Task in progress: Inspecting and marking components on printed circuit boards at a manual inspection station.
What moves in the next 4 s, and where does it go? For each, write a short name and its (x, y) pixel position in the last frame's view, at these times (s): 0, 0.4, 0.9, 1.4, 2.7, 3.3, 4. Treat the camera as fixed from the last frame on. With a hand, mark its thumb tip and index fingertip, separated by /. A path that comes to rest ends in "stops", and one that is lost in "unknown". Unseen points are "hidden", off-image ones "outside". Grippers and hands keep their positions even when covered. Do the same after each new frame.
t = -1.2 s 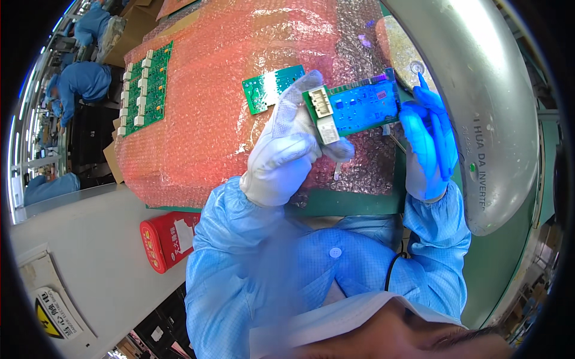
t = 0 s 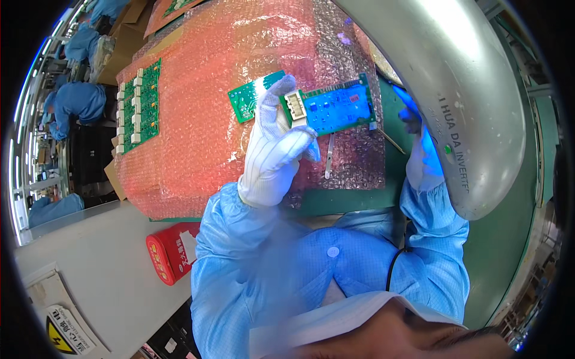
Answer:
green circuit board with white connectors: (329, 108) (314, 95) (269, 135) (183, 139) (337, 152) stops
blue marker pen: (411, 106) (400, 138) (379, 68) hidden (407, 179) (383, 186) (380, 181)
small brush with wrapped head and thin handle: (384, 134) (372, 119) (335, 35) outside (387, 140) (373, 154) (368, 148)
left hand: (306, 134)/(290, 87) (308, 142)/(272, 75) (254, 160)/(226, 109) (164, 172)/(168, 130) (346, 163)/(327, 126) (345, 155)/(333, 133) (343, 155)/(334, 138)
right hand: (430, 111)/(418, 100) (384, 134)/(390, 127) (367, 39)/(349, 26) outside (399, 164)/(400, 148) (379, 173)/(373, 144) (376, 171)/(371, 147)

